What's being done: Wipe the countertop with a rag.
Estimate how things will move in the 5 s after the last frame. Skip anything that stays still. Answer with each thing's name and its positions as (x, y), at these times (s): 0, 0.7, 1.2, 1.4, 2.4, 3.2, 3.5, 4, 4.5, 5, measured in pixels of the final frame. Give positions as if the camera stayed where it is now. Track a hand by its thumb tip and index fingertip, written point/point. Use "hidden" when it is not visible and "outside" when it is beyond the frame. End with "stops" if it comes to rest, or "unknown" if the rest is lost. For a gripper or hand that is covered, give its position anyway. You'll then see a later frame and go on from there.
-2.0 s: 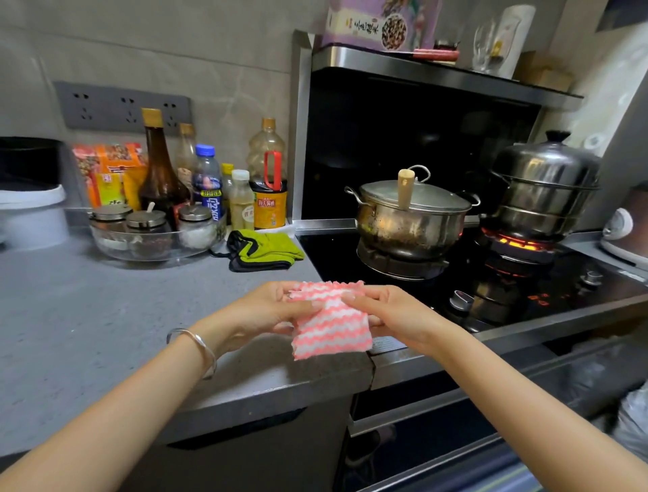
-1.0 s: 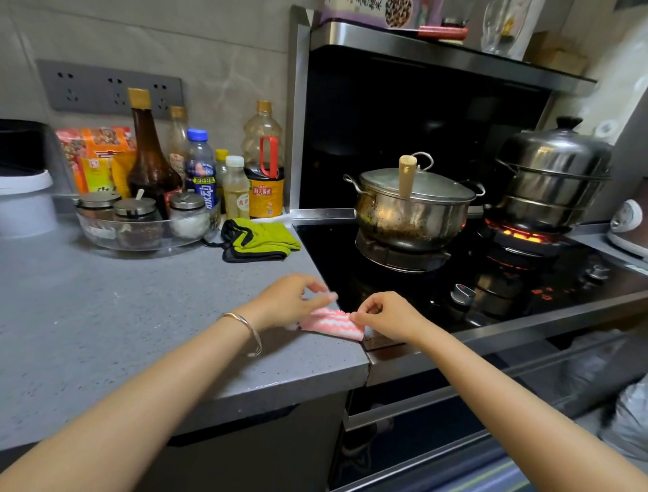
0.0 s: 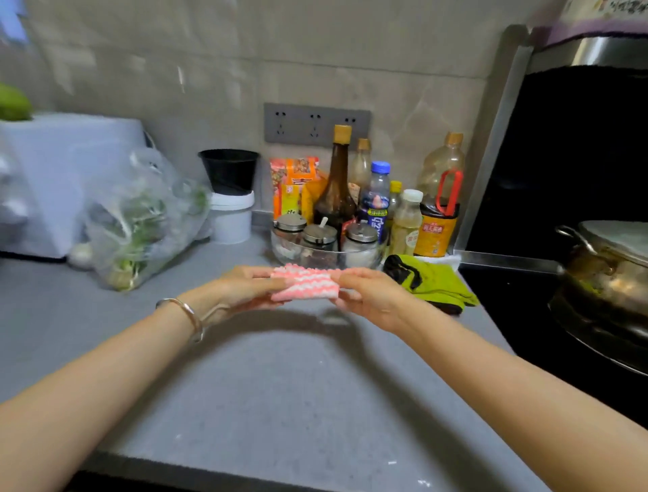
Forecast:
pink and white striped cloth: (305, 284) (239, 266) stops
green rag with black trim: (430, 283) (430, 283) (430, 283) (430, 283) (579, 406) (525, 440) (361, 373) (430, 348) (350, 326) (109, 331)
left hand: (291, 283)/(296, 281) (222, 261)/(225, 262) (214, 259)/(216, 250) (263, 271)/(266, 253) (365, 346)/(353, 340) (296, 394)/(283, 383) (216, 372)/(209, 360) (218, 357)/(208, 346) (132, 347)/(127, 337) outside
right hand: (329, 278)/(336, 276) (255, 264)/(261, 264) (280, 273)/(274, 266) (374, 267)/(373, 256) (542, 415)/(539, 380) (464, 432)/(481, 383) (303, 368)/(351, 328) (394, 339)/(426, 316) (311, 319)/(347, 294) (65, 343)/(108, 300)

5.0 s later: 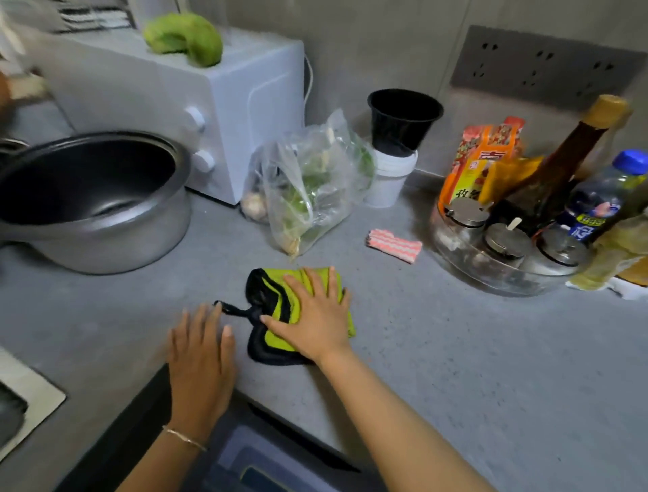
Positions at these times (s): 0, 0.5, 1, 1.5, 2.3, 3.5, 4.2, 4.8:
green rag with black trim: (298, 313) (406, 322) (243, 242) (224, 338) (409, 385) outside outside (422, 326)
left hand: (225, 329)/(215, 312) (223, 317)/(210, 302) (136, 299)/(122, 277) (145, 333)/(144, 313) (280, 376)/(275, 337) (431, 416)/(403, 378) (412, 353)/(394, 327) (379, 310)/(359, 288)
right hand: (265, 315)/(287, 273) (367, 316)/(401, 282) (213, 236)/(235, 210) (189, 361)/(204, 310) (362, 396)/(400, 350) outside/(560, 457) outside (393, 324)/(408, 289)

